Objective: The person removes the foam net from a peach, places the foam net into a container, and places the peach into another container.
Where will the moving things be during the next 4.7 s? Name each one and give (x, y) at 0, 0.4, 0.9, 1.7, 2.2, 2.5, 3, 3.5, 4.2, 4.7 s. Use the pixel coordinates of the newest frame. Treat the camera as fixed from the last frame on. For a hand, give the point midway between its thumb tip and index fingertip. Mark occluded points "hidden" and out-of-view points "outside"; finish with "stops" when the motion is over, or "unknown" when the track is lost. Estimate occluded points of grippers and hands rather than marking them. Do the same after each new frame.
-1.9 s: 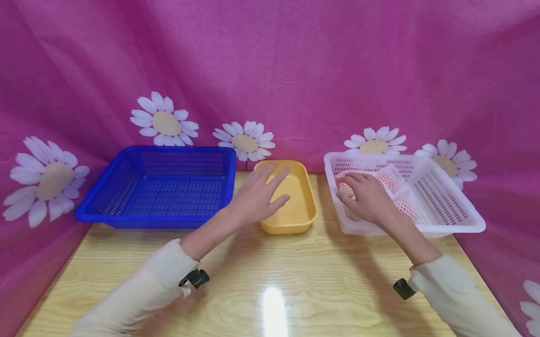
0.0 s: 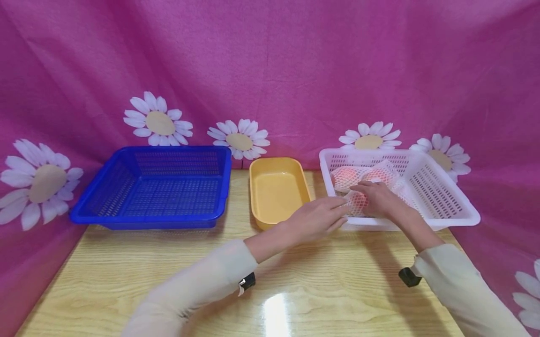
pink peach: (358, 202) (358, 202) (359, 200) (359, 200) (358, 198) (359, 196) (358, 191) (353, 186) (353, 181) (354, 181)
white foam net: (356, 203) (356, 203) (358, 200) (357, 201) (356, 199) (356, 196) (356, 191) (350, 186) (350, 181) (351, 181)
right hand: (357, 198) (356, 199) (355, 198) (357, 198) (355, 199) (355, 196) (356, 191) (351, 187) (353, 182) (354, 182)

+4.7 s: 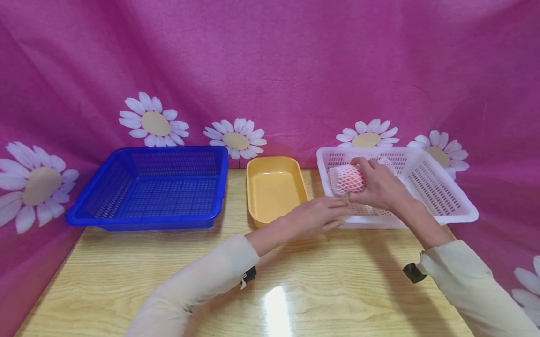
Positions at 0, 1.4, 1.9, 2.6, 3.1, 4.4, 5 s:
pink peach: (351, 180) (328, 187) (317, 195) (305, 203) (297, 216) (284, 245) (283, 246)
white foam net: (348, 180) (324, 187) (315, 195) (303, 204) (294, 217) (281, 246) (281, 246)
left hand: (349, 215) (316, 196) (305, 200) (294, 208) (287, 219) (281, 244) (282, 245)
right hand: (351, 180) (327, 185) (316, 193) (305, 202) (297, 214) (286, 242) (283, 241)

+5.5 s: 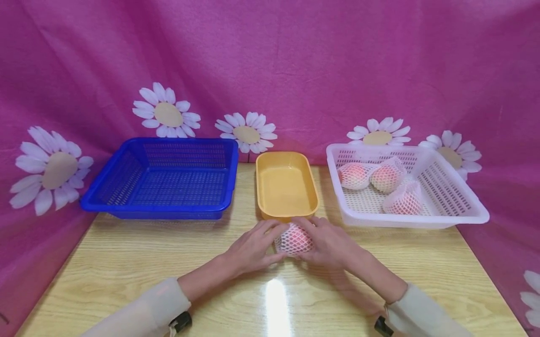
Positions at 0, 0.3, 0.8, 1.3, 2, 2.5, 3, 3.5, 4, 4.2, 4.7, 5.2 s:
pink peach: (295, 240) (297, 239) (300, 239) (300, 239) (300, 239) (300, 239) (300, 239) (300, 239) (300, 239) (299, 239) (296, 243) (301, 229)
left hand: (291, 238) (292, 237) (285, 234) (265, 234) (246, 234) (244, 233) (248, 232) (260, 234) (273, 237) (277, 237) (278, 231) (277, 221)
right hand: (295, 235) (297, 235) (305, 235) (318, 234) (330, 234) (331, 236) (324, 235) (312, 235) (302, 236) (299, 238) (298, 239) (302, 227)

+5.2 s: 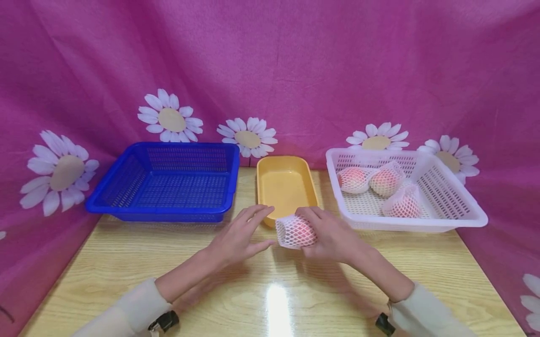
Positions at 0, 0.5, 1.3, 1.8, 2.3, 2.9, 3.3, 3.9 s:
pink peach: (300, 231) (304, 223) (302, 226) (298, 225) (294, 226) (286, 219) (283, 219) (273, 215)
white foam net: (296, 232) (299, 223) (297, 226) (294, 225) (293, 225) (292, 219) (292, 218) (290, 212)
left hand: (277, 222) (279, 221) (288, 226) (291, 228) (290, 228) (284, 220) (282, 220) (277, 215)
right hand: (302, 229) (305, 221) (300, 224) (298, 221) (295, 221) (297, 215) (298, 215) (301, 208)

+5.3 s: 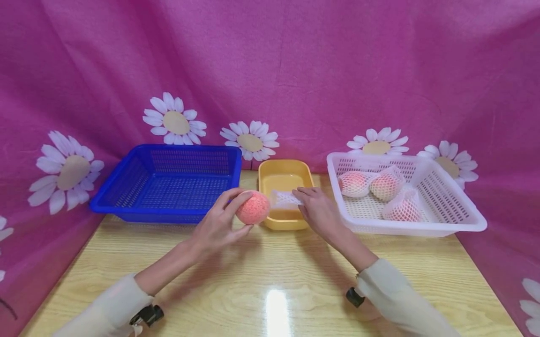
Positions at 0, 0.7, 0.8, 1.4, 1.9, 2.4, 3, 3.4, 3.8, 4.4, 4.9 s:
pink peach: (252, 208) (250, 205) (249, 203) (238, 192) (222, 182) (211, 176) (205, 174) (205, 173) (203, 175) (204, 178) (207, 181)
white foam net: (288, 198) (285, 201) (284, 202) (279, 211) (278, 210) (289, 205) stops
left hand: (256, 209) (253, 206) (252, 205) (241, 195) (228, 185) (217, 179) (212, 176) (211, 175) (210, 175) (210, 178) (214, 180)
right hand: (299, 197) (297, 198) (296, 200) (290, 208) (291, 211) (291, 211) (270, 199) (254, 202) (240, 201) (224, 206) (221, 206)

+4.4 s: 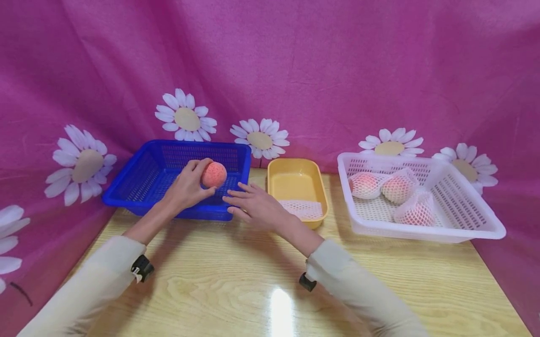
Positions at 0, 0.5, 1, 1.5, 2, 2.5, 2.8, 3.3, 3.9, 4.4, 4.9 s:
pink peach: (213, 175) (216, 178) (216, 182) (216, 187) (213, 185) (212, 186) (211, 187) (209, 186) (208, 186) (207, 187) hidden
left hand: (219, 175) (223, 177) (223, 181) (222, 184) (220, 182) (217, 183) (216, 183) (214, 183) (214, 179) (221, 159) (246, 162)
right hand: (232, 204) (230, 204) (228, 205) (228, 206) (227, 206) (228, 205) (227, 205) (227, 206) (227, 205) (233, 202) (260, 188)

